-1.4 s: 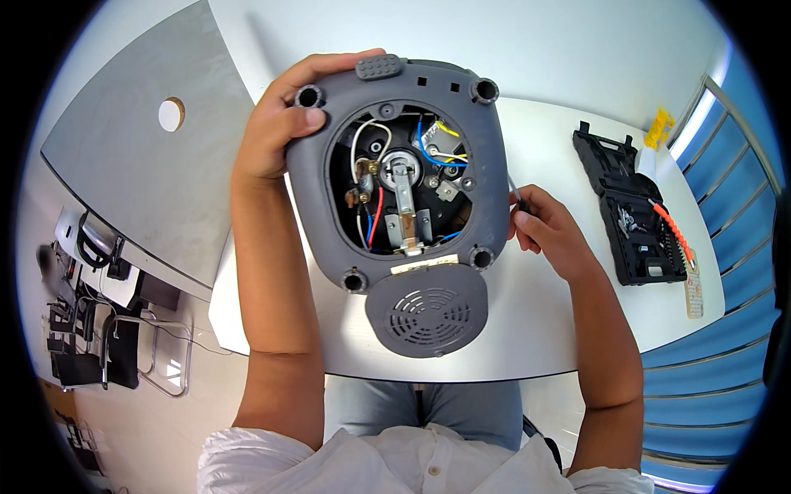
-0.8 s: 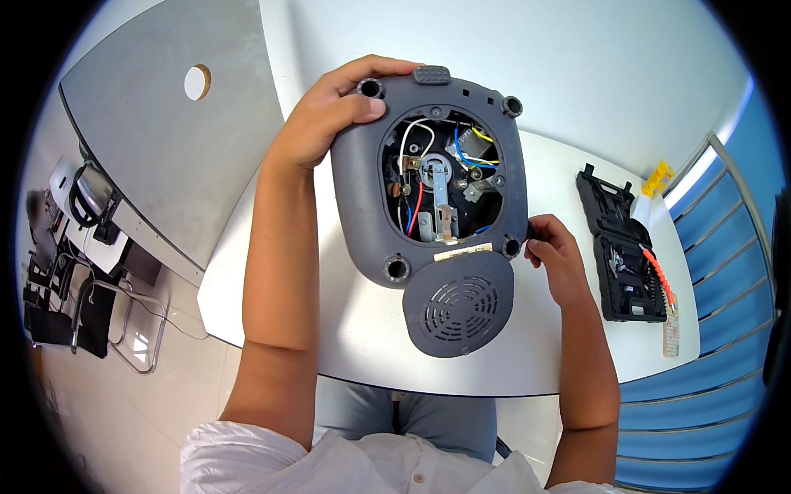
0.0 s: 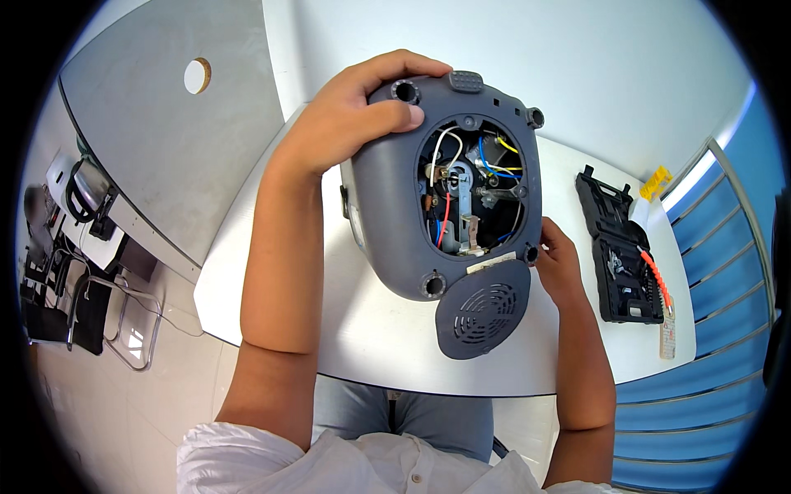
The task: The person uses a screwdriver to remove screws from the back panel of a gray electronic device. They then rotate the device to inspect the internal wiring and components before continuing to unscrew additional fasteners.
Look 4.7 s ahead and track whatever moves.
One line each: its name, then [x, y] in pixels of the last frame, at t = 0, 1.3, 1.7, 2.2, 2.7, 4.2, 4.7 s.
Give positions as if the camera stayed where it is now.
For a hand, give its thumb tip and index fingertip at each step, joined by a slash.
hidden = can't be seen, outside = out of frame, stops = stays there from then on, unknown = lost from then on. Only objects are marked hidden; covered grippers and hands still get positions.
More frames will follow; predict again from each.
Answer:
black-handled screwdriver: hidden [569, 206] [588, 200] [574, 214] [510, 238] [502, 228] [478, 220]
gray vented cover panel: [483, 310] [465, 313] [461, 312] [460, 315] [474, 314] [476, 312] [469, 318]
right hand: [527, 243]/[519, 224] [575, 215]/[565, 216] [593, 211]/[580, 208] [565, 226]/[571, 213] [522, 255]/[545, 247] [537, 216]/[553, 205] [589, 169]/[573, 148]

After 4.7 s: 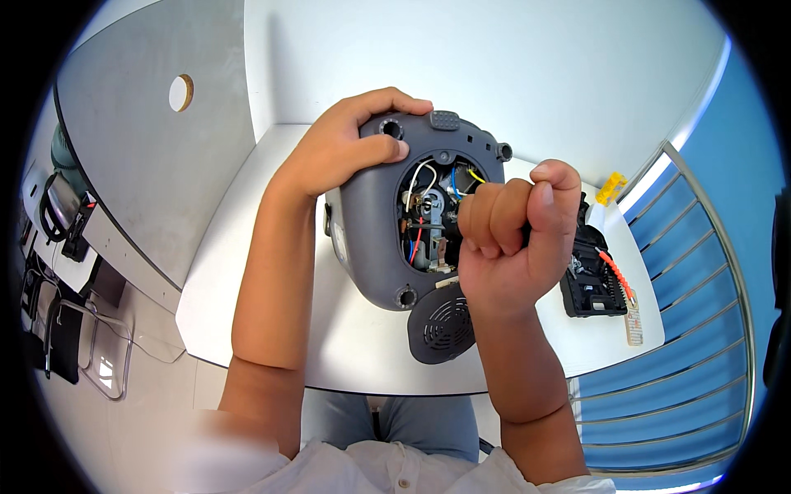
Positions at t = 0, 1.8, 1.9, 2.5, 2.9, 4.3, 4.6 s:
gray rice cooker with open base: [423, 210] [420, 202] [414, 201] [403, 182] stops
black-handled screwdriver: [462, 232] [437, 212] [427, 209] [414, 170] [446, 172] [462, 180] [464, 173]
gray vented cover panel: [445, 324] [460, 307] [458, 305] [457, 282] [452, 284] [455, 284] [449, 290]
left hand: [393, 151]/[425, 115] [399, 143]/[420, 111] [399, 142]/[418, 111] [387, 125]/[406, 104] [387, 125]/[403, 104] [391, 118]/[403, 100] [389, 117]/[403, 100]
right hand: [548, 189]/[536, 173] [513, 223]/[483, 257] [501, 225]/[476, 261] [479, 178]/[467, 181] [551, 145]/[512, 127] [549, 152]/[530, 128] [516, 170]/[515, 150]

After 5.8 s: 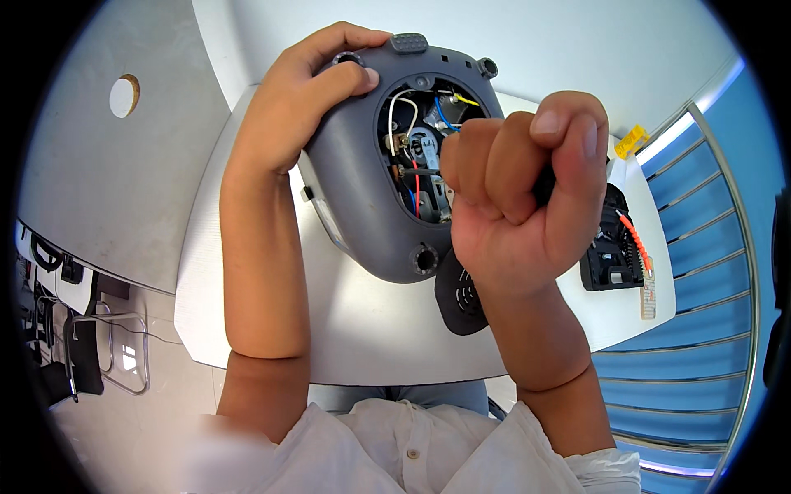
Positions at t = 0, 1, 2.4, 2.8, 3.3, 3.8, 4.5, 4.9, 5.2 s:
black-handled screwdriver: [445, 173] [462, 175] [438, 174] [462, 174] [459, 174] [457, 183] [446, 188] [425, 187] [421, 184]
left hand: [363, 76]/[386, 47] [366, 76]/[383, 52] [372, 81]/[391, 52] [370, 80]/[389, 50] [366, 81]/[385, 52] [378, 82]/[397, 52] [376, 81]/[396, 52] [371, 79]/[392, 53] [380, 75]/[395, 48]
right hand: [599, 124]/[536, 128] [603, 153]/[552, 153] [552, 125]/[517, 111] [595, 138]/[494, 82] [553, 133]/[528, 108] [560, 151]/[534, 128] [529, 175]/[515, 174] [501, 204]/[483, 214] [493, 210]/[466, 227]

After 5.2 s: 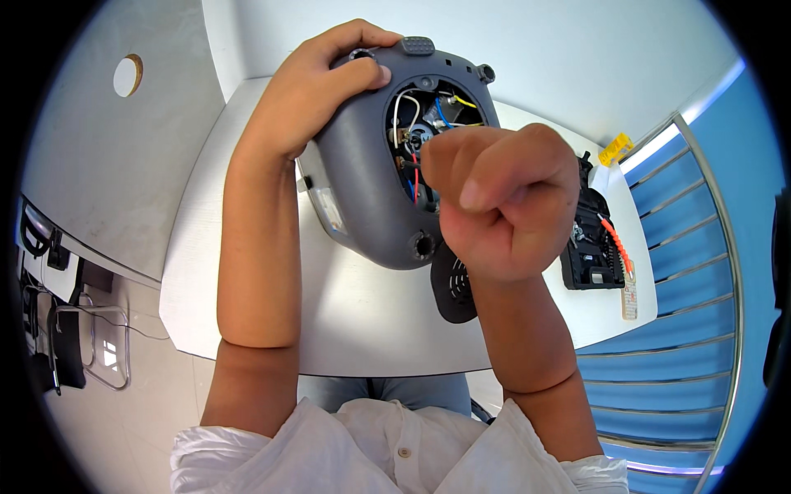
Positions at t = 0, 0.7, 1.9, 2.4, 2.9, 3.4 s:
black-handled screwdriver: [418, 164] [465, 141] [433, 161] [451, 154] [469, 131] [461, 130]
gray vented cover panel: [454, 284] [470, 266] [461, 278] [458, 278] [467, 270] [466, 272]
right hand: [483, 191]/[459, 201] [544, 111]/[508, 70] [537, 131]/[534, 139] [535, 149]/[543, 139] [603, 118]/[547, 146] [586, 123]/[534, 161]

